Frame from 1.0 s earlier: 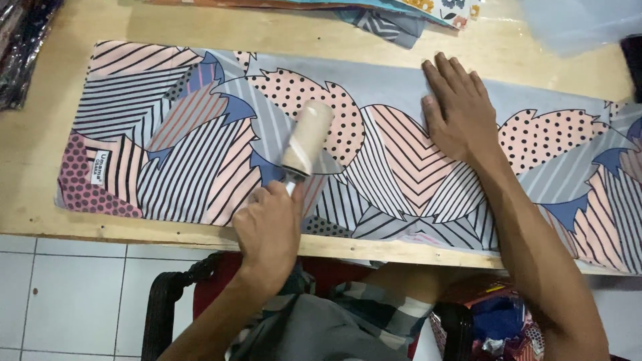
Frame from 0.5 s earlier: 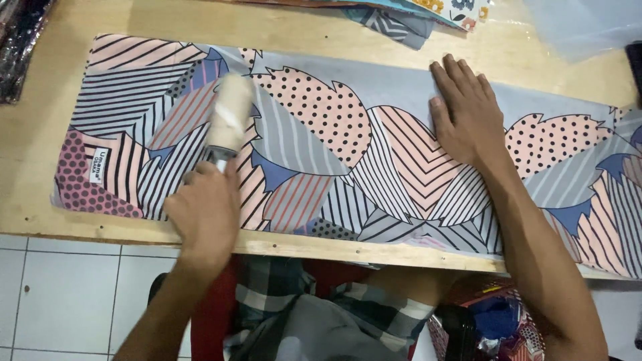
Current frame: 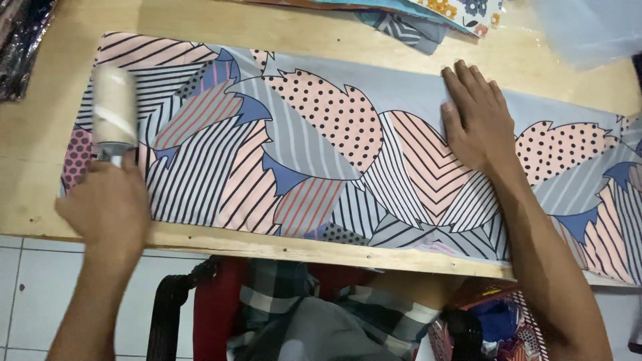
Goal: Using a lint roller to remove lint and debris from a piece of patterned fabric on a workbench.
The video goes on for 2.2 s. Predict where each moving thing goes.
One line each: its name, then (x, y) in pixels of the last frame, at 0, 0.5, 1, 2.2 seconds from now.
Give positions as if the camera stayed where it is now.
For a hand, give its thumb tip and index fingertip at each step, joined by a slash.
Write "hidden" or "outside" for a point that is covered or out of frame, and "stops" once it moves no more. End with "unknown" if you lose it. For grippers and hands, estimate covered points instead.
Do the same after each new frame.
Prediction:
lint roller: (114, 110) (60, 116) (40, 114) (358, 199)
left hand: (130, 153)/(103, 178) (76, 162)/(52, 187) (50, 156)/(36, 184) (341, 244)/(311, 252)

